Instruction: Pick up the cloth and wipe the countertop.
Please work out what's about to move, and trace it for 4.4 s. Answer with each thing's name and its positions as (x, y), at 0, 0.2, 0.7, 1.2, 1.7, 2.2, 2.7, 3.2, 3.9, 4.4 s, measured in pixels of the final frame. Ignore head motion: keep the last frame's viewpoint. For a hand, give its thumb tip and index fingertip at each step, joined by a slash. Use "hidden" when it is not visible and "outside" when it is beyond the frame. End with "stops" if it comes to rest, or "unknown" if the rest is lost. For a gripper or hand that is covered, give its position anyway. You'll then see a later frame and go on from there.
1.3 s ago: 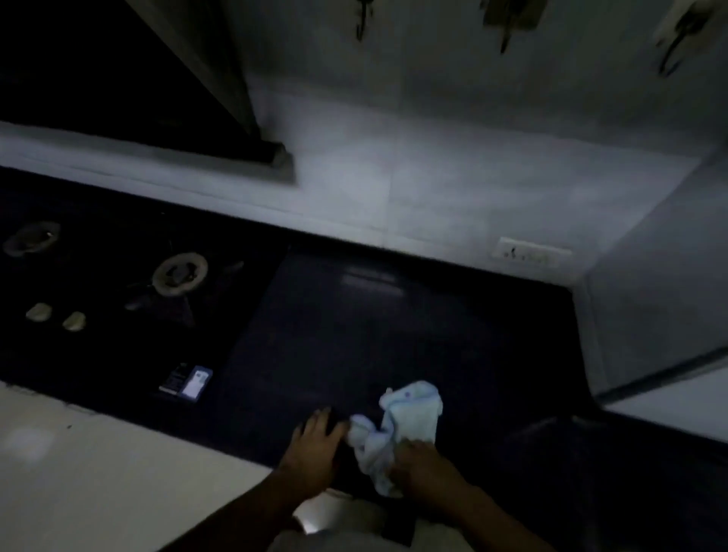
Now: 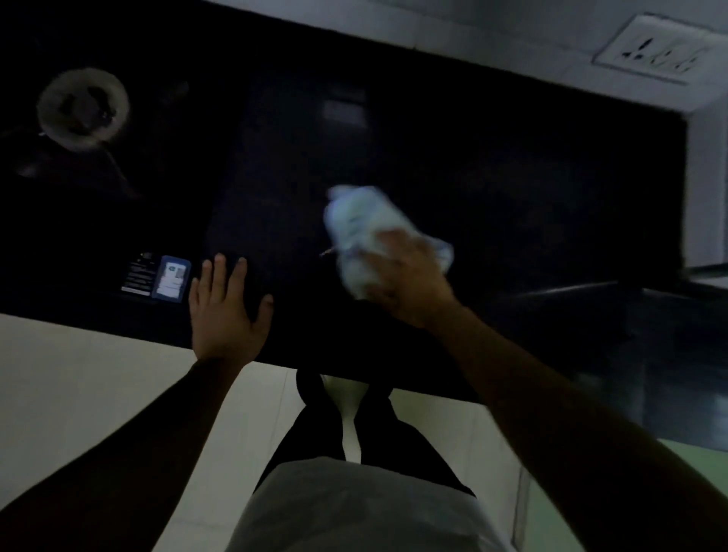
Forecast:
light blue cloth: (375, 237) (521, 247) (306, 186) (366, 261) (484, 321) (323, 348) (428, 326) outside outside hidden
left hand: (265, 296)/(238, 262) (266, 296)/(237, 263) (265, 296)/(238, 263) (266, 297)/(238, 264) (263, 299)/(240, 268) (336, 302)/(339, 298) (522, 189)/(487, 166) unknown
right hand: (372, 285)/(370, 251) (475, 268)/(501, 243) (322, 232)/(310, 200) (350, 326)/(349, 284) (441, 310)/(472, 301) (302, 332)/(322, 320) (455, 222)/(519, 258) outside unknown

